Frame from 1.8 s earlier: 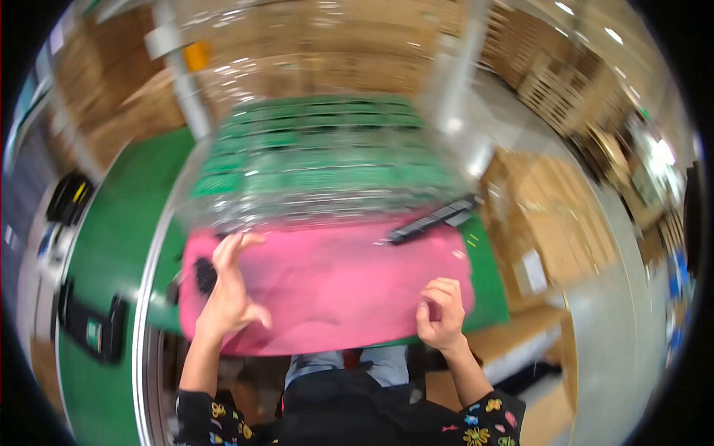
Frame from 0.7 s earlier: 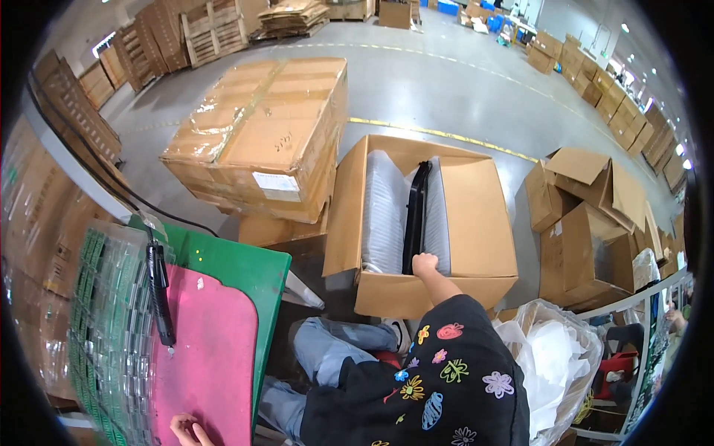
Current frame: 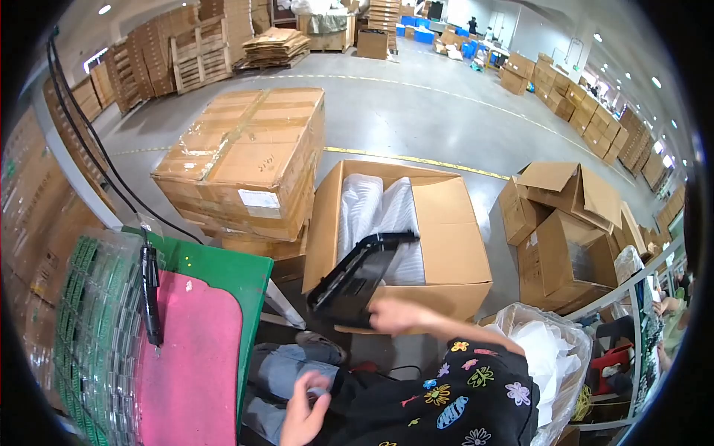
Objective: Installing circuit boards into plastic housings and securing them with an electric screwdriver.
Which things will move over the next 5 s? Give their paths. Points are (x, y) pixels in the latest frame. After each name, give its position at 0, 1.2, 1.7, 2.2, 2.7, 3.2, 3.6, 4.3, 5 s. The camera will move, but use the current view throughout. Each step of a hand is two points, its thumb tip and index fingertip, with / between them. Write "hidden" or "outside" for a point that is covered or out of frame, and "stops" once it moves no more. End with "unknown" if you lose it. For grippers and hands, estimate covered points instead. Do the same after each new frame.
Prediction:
black plastic housing: (355, 279) (242, 357) (218, 387) (220, 389) (229, 399) stops
green circuit board: hidden hidden (75, 417) (76, 383) (117, 437) (167, 442) (188, 425) (191, 419) (193, 418)
left hand: (330, 400)/(312, 373) outside (175, 425)/(155, 420) (169, 424)/(162, 425) (144, 444)/(105, 430) outside/(160, 428) outside/(185, 425) stops
right hand: (373, 320)/(374, 324) (280, 337)/(292, 345) (132, 392)/(114, 386) (95, 381)/(81, 368) (112, 405)/(100, 409) (205, 422)/(169, 393) (221, 396)/(187, 385) (219, 393)/(184, 385) (222, 387)/(185, 380)

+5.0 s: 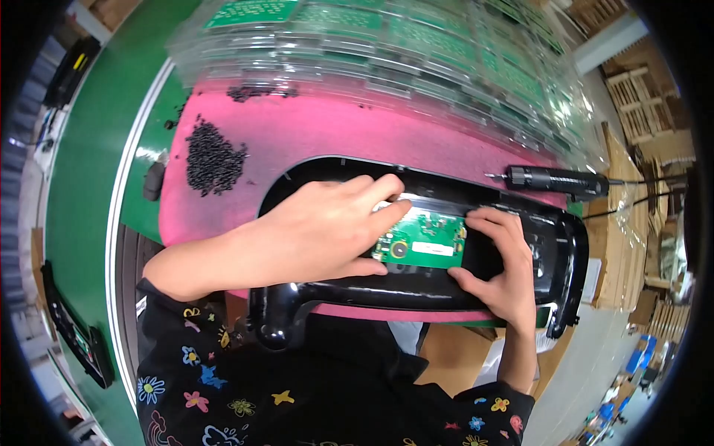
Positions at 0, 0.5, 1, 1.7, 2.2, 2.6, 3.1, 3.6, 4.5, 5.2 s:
black electric screwdriver: (556, 182) (556, 182) (567, 169) (551, 222) (567, 308) (555, 323) (557, 320) (586, 257) (574, 217) (530, 333)
handful of small black screws: hidden hidden hidden (399, 203) (402, 215) (404, 225) (398, 234) hidden hidden (401, 240)
left hand: (370, 264)/(404, 206) (280, 143)/(273, 112) (238, 148)/(246, 130) (383, 207)/(398, 189) (386, 194)/(385, 199) (385, 243)/(382, 219) (383, 230)/(393, 217) (381, 252)/(383, 235) (372, 246)/(369, 233) (389, 246)/(391, 229)
right hand: (458, 271)/(472, 222) (559, 213)/(590, 179) (604, 162)/(624, 163) (635, 220)/(623, 150) (618, 396)/(672, 305) (597, 412)/(662, 314) (574, 391)/(641, 298) (590, 248)/(595, 198) (554, 225)/(540, 152) (588, 421)/(633, 334)

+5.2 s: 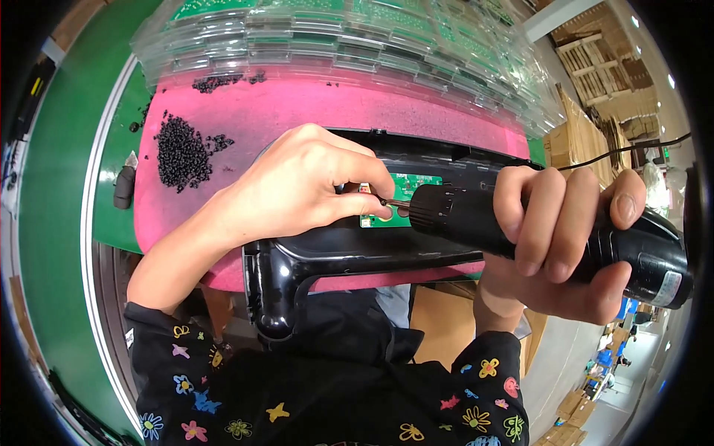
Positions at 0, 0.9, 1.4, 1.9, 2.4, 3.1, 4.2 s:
black electric screwdriver: (543, 234) (528, 172) (512, 155) (501, 140) (523, 196) (523, 205) (511, 219)
left hand: (374, 210)/(373, 193) (366, 173)/(362, 162) (369, 156)/(359, 148) (362, 177)/(360, 162) (369, 194)/(362, 179) (368, 207)/(369, 189) (382, 176)/(366, 163)
right hand: (624, 299)/(631, 211) (531, 171)/(510, 103) (507, 155)/(486, 96) (458, 152)/(437, 95) (597, 250)/(586, 154) (604, 251)/(595, 161) (519, 284)/(505, 181)

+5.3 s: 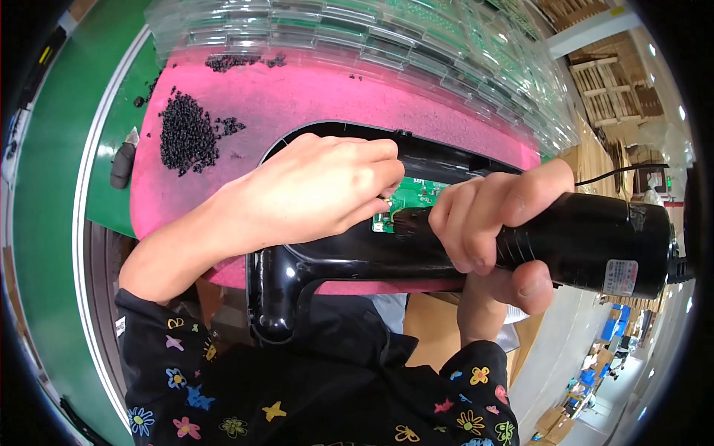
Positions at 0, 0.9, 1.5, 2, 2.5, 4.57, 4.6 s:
black plastic housing: (396, 240) (396, 240) (396, 240) (396, 240) (396, 240) (378, 176) (386, 169)
green circuit board: (413, 201) (413, 201) (413, 201) (413, 201) (413, 201) (342, 175) (336, 168)
black electric screwdriver: (541, 240) (533, 242) (546, 245) (557, 257) (576, 227) (541, 148) (541, 148)
left hand: (372, 205)/(375, 184) (381, 202)/(379, 184) (365, 217)/(370, 197) (382, 231)/(400, 209) (363, 221)/(384, 196) (301, 129)/(296, 115) (285, 124)/(282, 112)
right hand: (532, 296)/(521, 197) (459, 293)/(485, 207) (552, 321)/(560, 214) (610, 326)/(634, 243) (616, 248)/(593, 179) (536, 205)/(580, 202) (542, 231)/(588, 228)

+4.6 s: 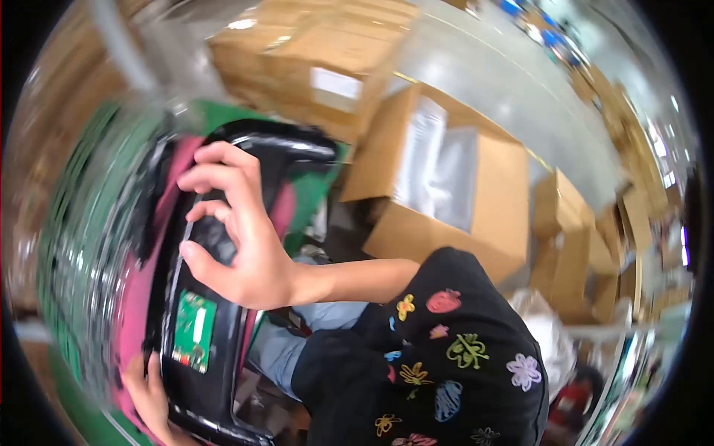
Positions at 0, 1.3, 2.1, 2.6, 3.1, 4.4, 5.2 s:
open cardboard box: (441, 184) (453, 193) (462, 205) (458, 195) (446, 212) (446, 215) (439, 210)
black plastic housing: hidden hidden (520, 196) (520, 196) (520, 196) (520, 196) (455, 202)
left hand: (155, 363)/(149, 360) (179, 402)/(174, 384) (374, 292)/(369, 281) (407, 234)/(419, 213) (366, 255)/(366, 245) (368, 243)/(370, 236) (367, 244)/(370, 238)
right hand: (188, 251)/(189, 172) (450, 230)/(453, 233) (504, 254)/(529, 254) (501, 268)/(506, 266) (451, 281)/(479, 269) (450, 261)/(472, 261) (394, 234)/(403, 230)

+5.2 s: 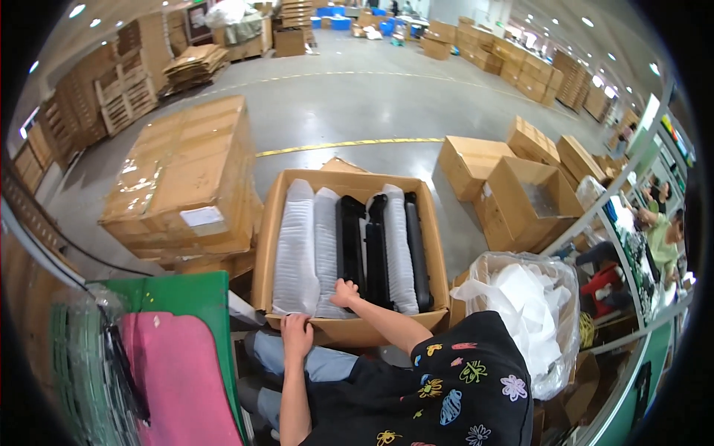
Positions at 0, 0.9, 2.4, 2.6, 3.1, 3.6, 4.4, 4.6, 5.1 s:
open cardboard box: (350, 254) (262, 396) stops
black plastic housing: (350, 243) (263, 293) outside (203, 441) stops
green circuit board: hidden hidden hidden outside outside outside outside stops
left hand: (309, 324)/(308, 317) (338, 335)/(294, 320) outside unknown
right hand: (331, 298)/(337, 289) (279, 338)/(268, 318) unknown

